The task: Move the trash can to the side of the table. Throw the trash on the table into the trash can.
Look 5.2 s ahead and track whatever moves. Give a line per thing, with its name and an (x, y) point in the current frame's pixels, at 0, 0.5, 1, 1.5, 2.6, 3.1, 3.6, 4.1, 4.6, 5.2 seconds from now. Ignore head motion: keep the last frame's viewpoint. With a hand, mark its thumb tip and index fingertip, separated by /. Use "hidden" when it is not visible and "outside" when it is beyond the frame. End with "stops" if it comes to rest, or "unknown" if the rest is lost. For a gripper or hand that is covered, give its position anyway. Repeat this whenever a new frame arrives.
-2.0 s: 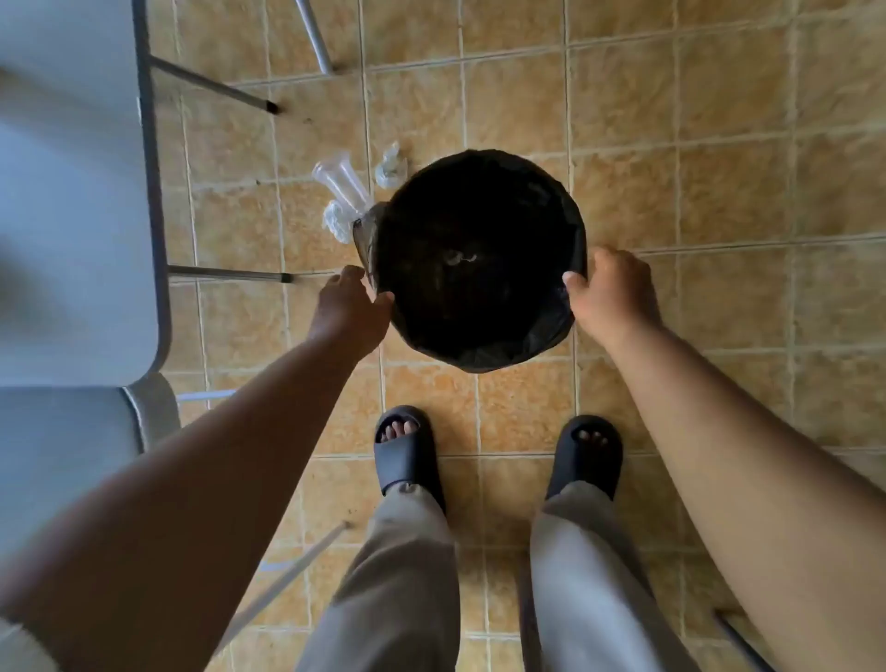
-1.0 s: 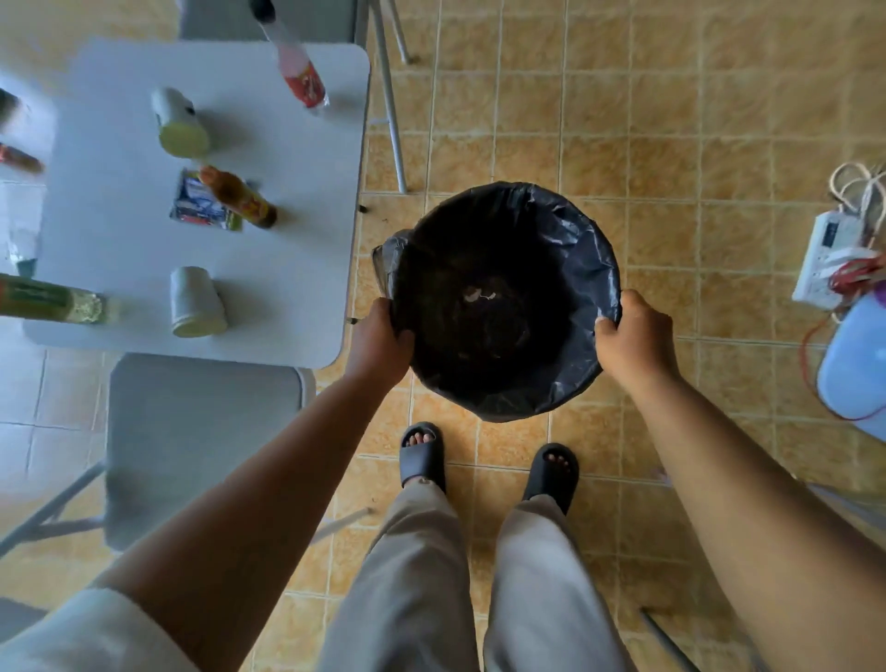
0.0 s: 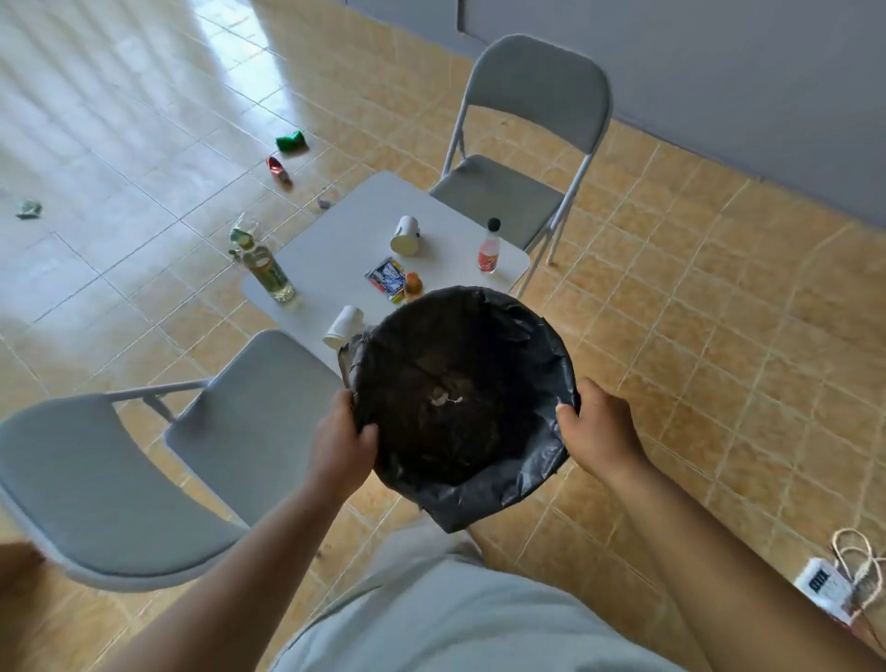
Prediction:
trash can with black liner: (462, 405) (426, 314) (429, 321) (411, 347) (399, 329) stops
small brown bottle with orange label: (413, 284) (413, 284) (413, 284) (413, 284) (413, 284) (414, 288) (377, 258) (423, 361) (393, 328) (393, 328)
left hand: (370, 427)/(363, 401) (353, 356)/(346, 337) (398, 396)/(378, 387) (417, 423)/(394, 427) (436, 364)/(388, 400) (435, 363)/(387, 399) (436, 355)/(386, 393) (437, 356)/(387, 393) stops
right hand: (568, 405)/(563, 408) (512, 303)/(511, 304) (477, 271)/(476, 271) (439, 282)/(431, 286) (401, 256)/(407, 264) (415, 271)/(408, 272) (375, 229)/(363, 224) (394, 363)/(403, 361) (368, 317)/(356, 323) (347, 307)/(335, 304)

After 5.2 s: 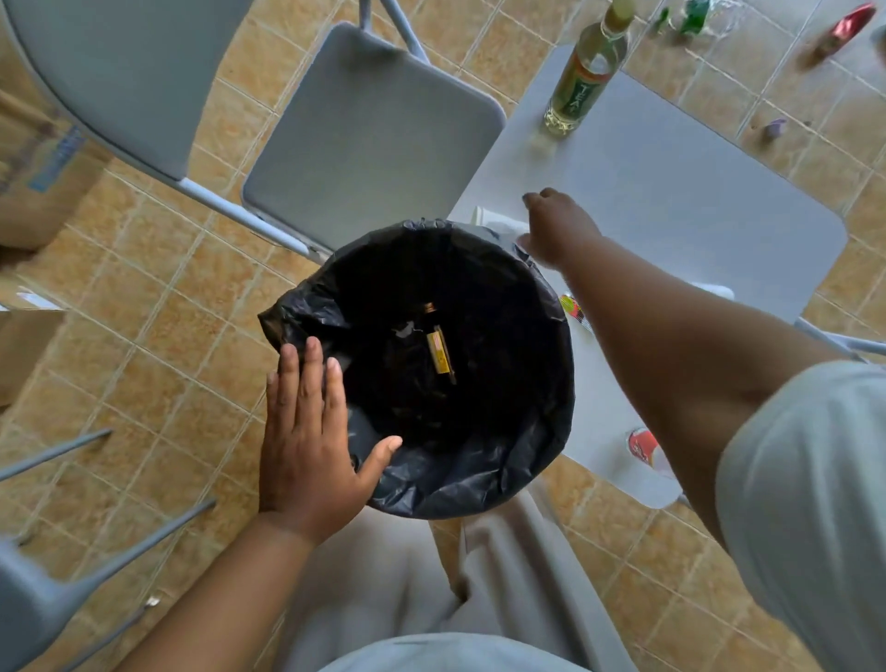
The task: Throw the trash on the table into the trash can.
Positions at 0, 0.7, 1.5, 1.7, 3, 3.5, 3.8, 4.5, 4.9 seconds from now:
white paper cup: (498, 224) (511, 177) (461, 243) stops
green-label bottle with yellow cap: (586, 72) (586, 72) (586, 72) (586, 72) (588, 91) (752, 36) (496, 259) (508, 261) (508, 261)
left hand: (392, 424)/(324, 356) (395, 419)/(328, 350) (408, 392)/(344, 318) (416, 374)/(352, 299) (446, 288)/(389, 212) stops
right hand: (526, 236)/(534, 213) (523, 217)/(543, 191) (512, 351)/(548, 301) (531, 320)/(564, 269) (624, 93)/(624, 63) outside (526, 197)/(550, 185) (565, 227)/(579, 188) (636, 288)/(637, 274)

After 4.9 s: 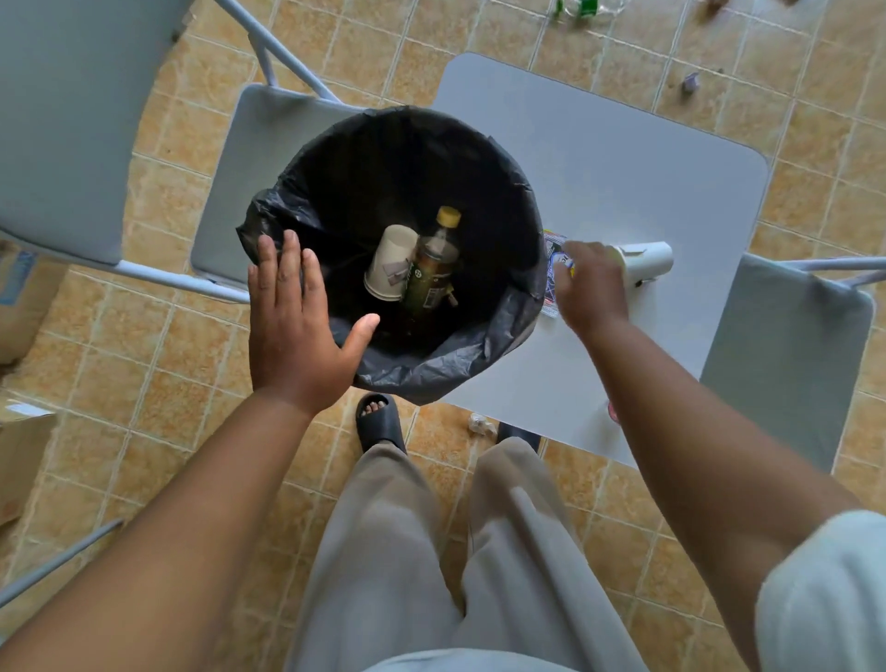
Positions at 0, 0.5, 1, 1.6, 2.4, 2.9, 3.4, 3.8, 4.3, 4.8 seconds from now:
colorful snack wrapper: (555, 272) (563, 258) (584, 195) (498, 283) stops
white paper cup: (642, 260) (642, 260) (642, 260) (642, 260) (642, 260) (657, 245) (675, 227) (607, 246) (559, 304) (559, 304)
left hand: (370, 307)/(302, 247) (368, 307)/(303, 245) (371, 308)/(305, 247) (370, 310)/(304, 249) (483, 301)/(422, 232) stops
right hand: (565, 264)/(565, 250) (558, 303)/(550, 262) (624, 236)/(612, 216) (440, 326)/(464, 287) (607, 300)/(624, 260) (623, 286)/(628, 234) (657, 246)/(696, 194) (626, 232)/(655, 198) (575, 285)/(604, 250) (663, 390)/(687, 371)

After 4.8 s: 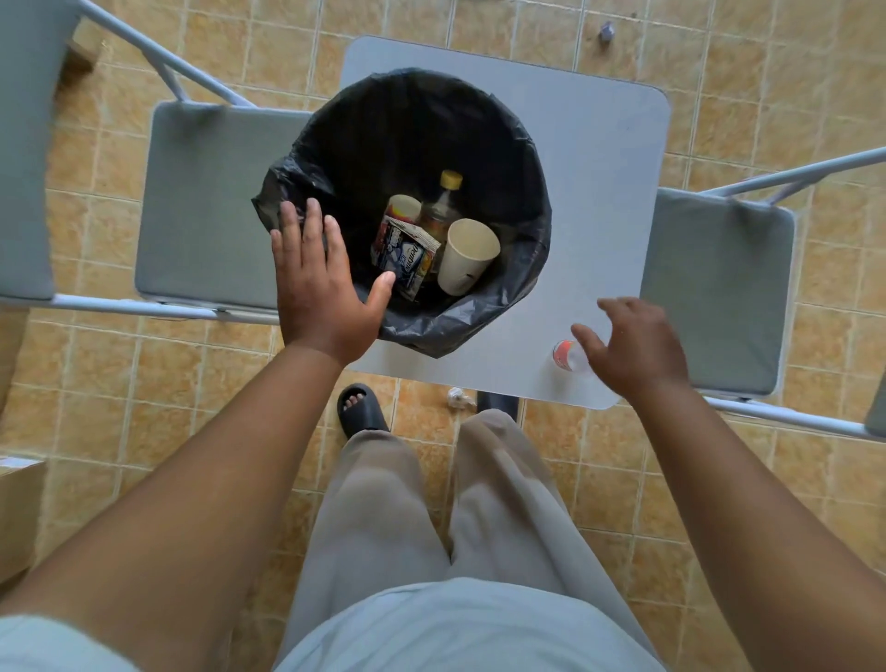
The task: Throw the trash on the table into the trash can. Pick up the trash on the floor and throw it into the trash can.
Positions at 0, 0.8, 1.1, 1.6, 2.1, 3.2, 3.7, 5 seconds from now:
trash can with black liner: (411, 209) (411, 209) (411, 209) (411, 209) (404, 208) (452, 596) (467, 532) (545, 466)
white paper cup: (401, 212) (401, 212) (401, 212) (401, 212) (401, 212) (445, 533) (464, 495) (542, 445)
green-label bottle with yellow cap: (439, 218) (439, 218) (439, 218) (439, 218) (439, 218) (461, 579) (469, 522) (544, 464)
colorful snack wrapper: (406, 255) (406, 255) (406, 255) (406, 255) (406, 255) (436, 581) (454, 516) (533, 457)
white paper cup: (467, 256) (467, 256) (467, 256) (467, 256) (467, 256) (453, 641) (458, 550) (533, 482)
clear red-label bottle with black cap: (573, 356) (580, 133) (406, 219) (397, 258) (397, 258) (414, 561) (439, 505) (524, 449)
left hand: (385, 267)/(322, 216) (383, 266)/(322, 214) (384, 264)/(322, 214) (382, 266)/(324, 215) (369, 268)/(329, 216) (370, 556)/(390, 514) (428, 489)/(446, 467) (527, 425)/(547, 407)
right hand: (580, 325)/(603, 305) (629, 182)/(642, 155) (428, 241)/(424, 200) (502, 243)/(520, 192) (539, 234)/(553, 168) outside/(538, 656) (483, 595)/(506, 584) (573, 508)/(597, 514)

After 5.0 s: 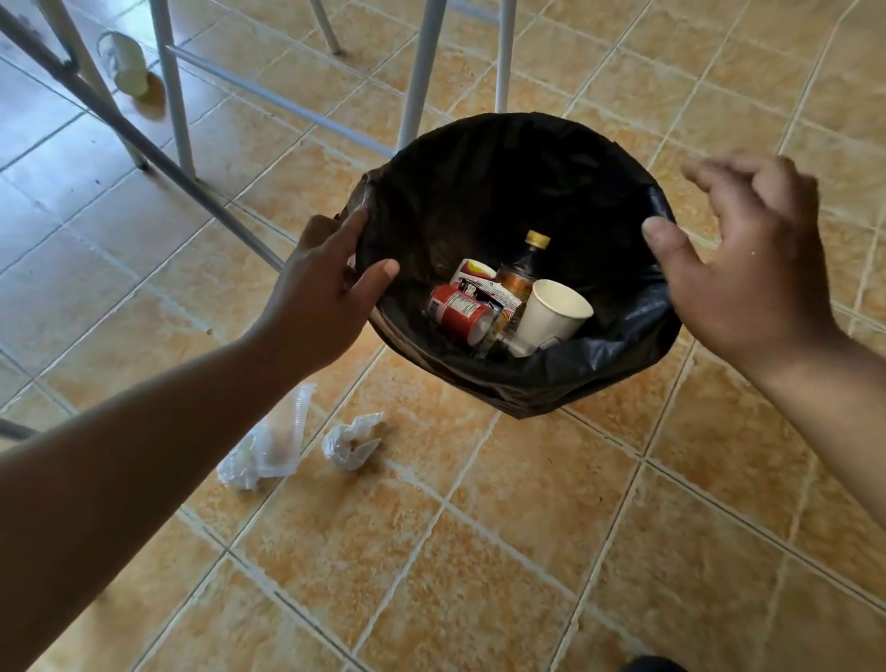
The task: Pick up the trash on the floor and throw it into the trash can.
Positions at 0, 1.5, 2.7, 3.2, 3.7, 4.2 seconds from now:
small crumpled white tissue: (353, 441) (354, 430) (433, 298) stops
clear plastic cup: (282, 430) (282, 430) (280, 429) (293, 305) (456, 184) (467, 234)
left hand: (388, 259)/(372, 204) (341, 424)/(346, 422) (307, 379)/(260, 352) (287, 297)/(257, 296) (424, 183)/(405, 183) (321, 261)/(312, 252)
right hand: (653, 222)/(687, 172) (462, 432)/(430, 344) (466, 446)/(432, 345) stops

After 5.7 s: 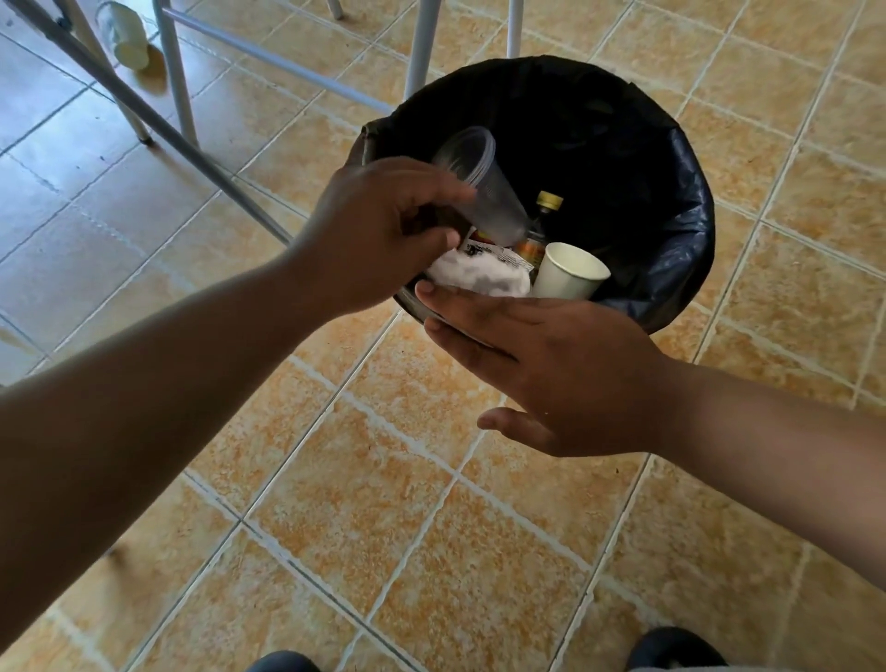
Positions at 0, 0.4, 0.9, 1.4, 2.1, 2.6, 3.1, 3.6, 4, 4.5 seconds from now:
trash can with black liner: (537, 204) (537, 204) (537, 204) (535, 218) (629, 201) hidden hidden hidden hidden hidden
green-label bottle with yellow cap: (533, 238) (533, 238) (533, 238) (533, 237) (586, 254) hidden hidden hidden hidden hidden
colorful snack wrapper: (498, 256) (498, 256) (498, 256) (497, 257) (535, 290) hidden hidden hidden hidden hidden
white paper cup: (568, 274) (568, 274) (568, 274) (569, 278) (650, 310) hidden hidden hidden hidden hidden
clear red-label bottle with black cap: (469, 276) (469, 276) (469, 276) (473, 270) (519, 287) hidden hidden hidden hidden hidden
small crumpled white tissue: (442, 259) (442, 259) (442, 259) (446, 261) (460, 318) hidden hidden hidden hidden hidden
clear plastic cup: (483, 186) (483, 186) (483, 186) (478, 185) (506, 176) hidden hidden hidden hidden hidden
crumpled white paper ball: (478, 274) (494, 283) (494, 283) (494, 287) (548, 355) hidden hidden hidden hidden hidden
left hand: (449, 228)/(468, 186) (395, 214)/(371, 137) (394, 216)/(370, 139) (386, 197)/(411, 165) (344, 303)/(355, 205) unknown
right hand: (478, 409)/(439, 305) (475, 410)/(438, 306) (641, 197)/(679, 121) (674, 208)/(691, 147) (848, 290)/(852, 205) unknown

